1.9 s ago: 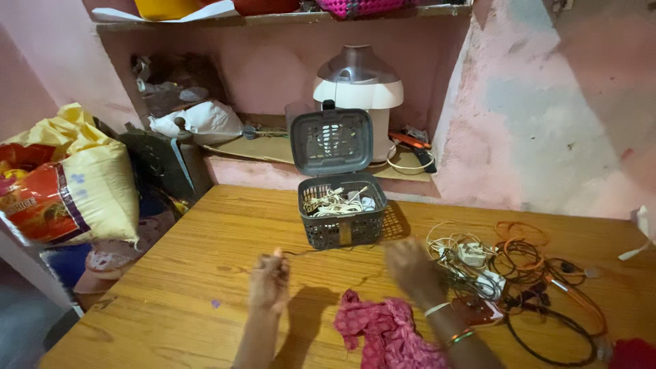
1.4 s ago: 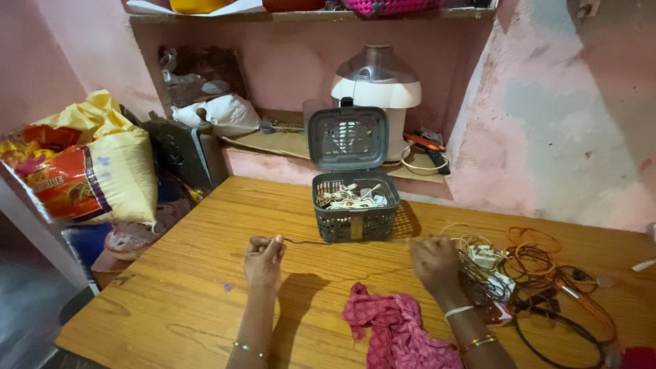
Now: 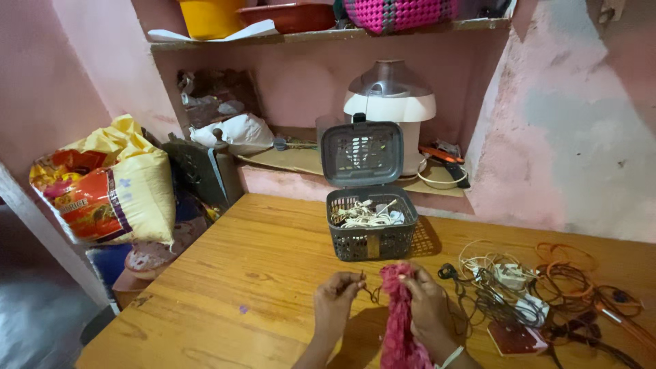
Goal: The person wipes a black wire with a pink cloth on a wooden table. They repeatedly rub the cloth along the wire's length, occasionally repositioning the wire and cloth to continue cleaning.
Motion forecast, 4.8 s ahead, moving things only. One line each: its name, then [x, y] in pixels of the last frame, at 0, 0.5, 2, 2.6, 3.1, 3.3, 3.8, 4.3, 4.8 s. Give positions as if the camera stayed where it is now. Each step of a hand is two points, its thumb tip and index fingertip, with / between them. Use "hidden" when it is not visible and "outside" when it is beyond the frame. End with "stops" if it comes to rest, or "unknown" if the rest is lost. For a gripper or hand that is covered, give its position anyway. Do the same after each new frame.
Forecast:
thin black wire: [371, 293] [440, 299] [411, 288] [412, 292] [357, 289] [363, 290] [415, 283] [347, 285] [384, 275]
pink cloth: [400, 320] [377, 309] [381, 306] [392, 331] [397, 344] [388, 336] [396, 340] [403, 363] [397, 342]
left hand: [358, 284]/[358, 280] [367, 294]/[369, 289] [361, 286]/[360, 285] [360, 285]/[360, 286] [325, 270]/[326, 270] [339, 276]/[339, 274] [355, 282]/[355, 280] [315, 264]/[314, 262] [368, 271]/[370, 272]
right hand: [403, 277]/[399, 270] [375, 286]/[378, 272] [375, 295]/[373, 283] [366, 295]/[365, 293] [372, 304]/[372, 300] [383, 290]/[380, 284] [370, 297]/[371, 297] [368, 300]/[370, 294] [392, 280]/[394, 278]

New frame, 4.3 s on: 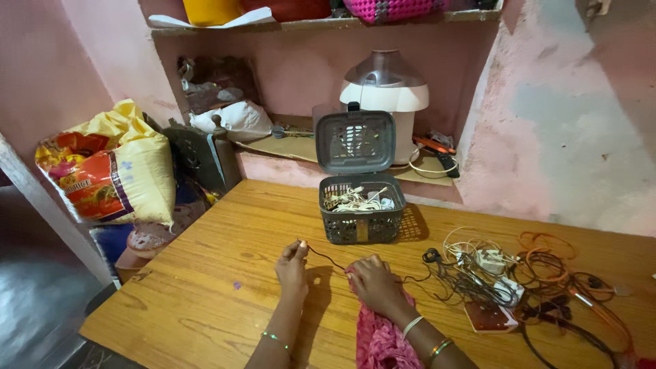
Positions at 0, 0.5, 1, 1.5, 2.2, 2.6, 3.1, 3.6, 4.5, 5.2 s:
thin black wire: [333, 263] [367, 254] [349, 256] [349, 251] [356, 265] [352, 254] [342, 254] [331, 257] [358, 256] [331, 254]
pink cloth: [381, 333] [377, 315] [374, 316] [376, 323] [378, 305] [371, 317] [375, 325] [372, 326] [378, 327] [378, 323]
left hand: [304, 244]/[303, 242] [353, 251]/[355, 252] [349, 253]/[350, 256] [346, 248]/[348, 250] [337, 247]/[339, 248] [350, 250]/[352, 249] [337, 248]/[340, 249] [309, 242]/[310, 244] [355, 258]/[355, 256] [302, 238]/[304, 241]
right hand: [351, 277]/[354, 271] [374, 259]/[376, 256] [358, 261]/[361, 261] [356, 264]/[360, 257] [386, 246]/[387, 239] [356, 264]/[359, 254] [349, 270]/[352, 269] [354, 279]/[363, 274] [366, 274]/[371, 268] [369, 282]/[373, 269]

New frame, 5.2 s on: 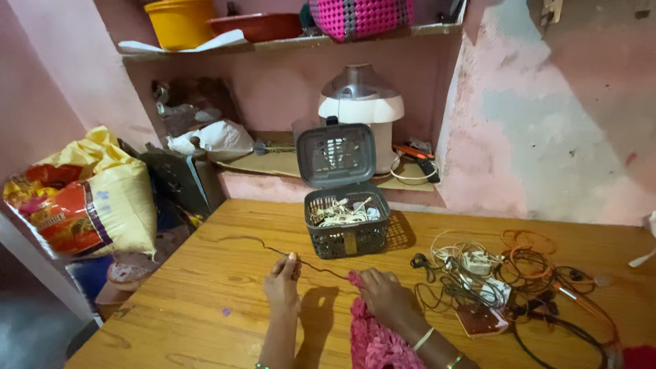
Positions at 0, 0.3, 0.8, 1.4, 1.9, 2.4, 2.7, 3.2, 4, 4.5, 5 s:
thin black wire: [323, 271] [320, 270] [329, 287] [312, 288] [327, 272] [351, 274] [345, 278] [322, 276] [342, 294] [331, 277] [325, 282]
pink cloth: [375, 336] [369, 329] [365, 336] [366, 338] [367, 326] [375, 336] [377, 348] [377, 344] [434, 299] [420, 320] [429, 329]
left hand: [292, 256]/[295, 260] [286, 254]/[289, 257] [325, 261]/[328, 262] [259, 262]/[265, 267] [284, 262]/[286, 262] [352, 271]/[353, 276] [342, 270]/[348, 276] [280, 257]/[287, 259] [269, 258]/[278, 259] [287, 255]/[296, 259] [314, 262]/[324, 268]
right hand: [362, 295]/[366, 281] [363, 288]/[365, 277] [346, 300]/[346, 285] [349, 306]/[348, 293] [361, 289]/[363, 290] [363, 284]/[361, 270] [357, 294]/[356, 280] [352, 298]/[355, 280] [470, 217]/[462, 217] [356, 286]/[353, 269] [338, 297]/[341, 292]

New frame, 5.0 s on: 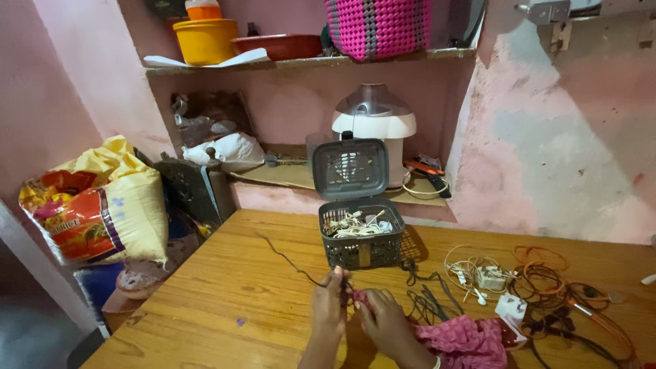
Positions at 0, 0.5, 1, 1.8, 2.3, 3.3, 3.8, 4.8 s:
thin black wire: [346, 288] [352, 282] [333, 285] [354, 312] [368, 288] [357, 288] [346, 296] [349, 286]
pink cloth: [451, 338] [451, 340] [453, 331] [432, 328] [446, 327] [417, 347] stops
left hand: [335, 268]/[344, 274] [330, 265]/[337, 270] [282, 262]/[292, 264] [351, 275]/[346, 276] [376, 294]/[377, 295] [333, 267]/[340, 266] [248, 271]/[255, 276] [271, 275]/[276, 275]
right hand: [359, 304]/[362, 299] [372, 294]/[371, 289] [368, 316]/[369, 305] [396, 279]/[400, 277] [392, 290]/[393, 277] [361, 324]/[377, 283] [422, 289]/[411, 272] [478, 286]/[479, 229]

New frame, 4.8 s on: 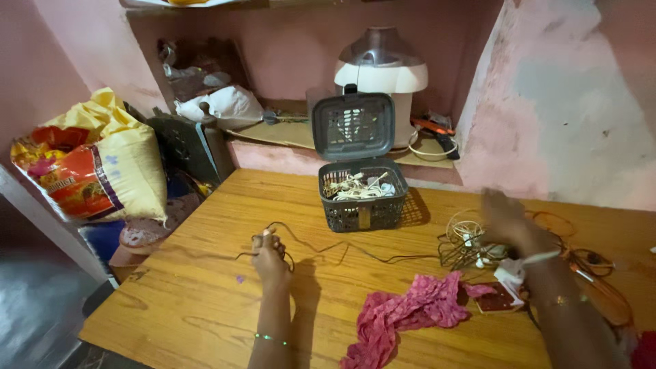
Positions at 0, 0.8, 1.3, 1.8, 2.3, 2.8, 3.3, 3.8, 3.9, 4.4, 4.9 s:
thin black wire: [346, 243] [355, 240] [363, 237] [364, 239] [347, 235] [329, 238] [364, 224] [351, 239] [343, 241] [379, 227] [362, 236]
pink cloth: [408, 311] [391, 279] [398, 294] [405, 295] [404, 297] [401, 301] [399, 296] [400, 293] [399, 295] stops
left hand: [266, 232]/[271, 232] [340, 237]/[344, 243] [364, 246]/[366, 254] [357, 243]/[361, 250] [322, 227]/[327, 234] [280, 226]/[286, 229] [317, 225]/[316, 229] [328, 229]/[328, 256] [318, 228]/[297, 245] [361, 238]/[368, 238] [365, 243]/[366, 245]
right hand: [478, 244]/[485, 187] [389, 236]/[387, 213] [369, 252]/[370, 245] [370, 256]/[370, 251] [369, 262]/[370, 254] [368, 263]/[375, 257] [386, 251]/[387, 250] [401, 240]/[395, 237] [401, 239]/[398, 240] [387, 249]/[385, 249] [375, 257]/[378, 254]

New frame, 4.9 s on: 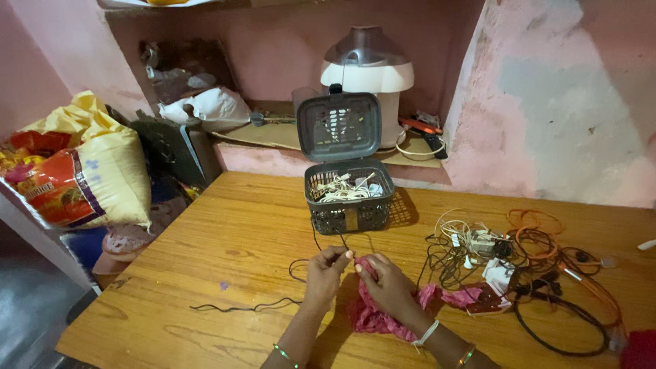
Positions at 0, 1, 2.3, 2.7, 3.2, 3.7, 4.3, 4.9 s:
thin black wire: [345, 246] [347, 243] [325, 246] [340, 251] [331, 252] [322, 240] [307, 234] [307, 229]
pink cloth: [381, 311] [379, 309] [377, 307] [384, 306] [387, 311] [397, 302] [420, 284] [421, 270]
left hand: [349, 254]/[350, 255] [340, 248]/[343, 251] [300, 237]/[302, 238] [344, 251]/[343, 254] [318, 242]/[318, 248] [272, 235]/[273, 242] [294, 238]/[299, 248] [296, 236]/[301, 245]
right hand: [358, 268]/[362, 265] [362, 269]/[368, 267] [362, 273]/[367, 266] [362, 272]/[367, 267] [360, 276]/[365, 269] [393, 253]/[397, 246] [436, 217]/[439, 208] [437, 210]/[437, 196]

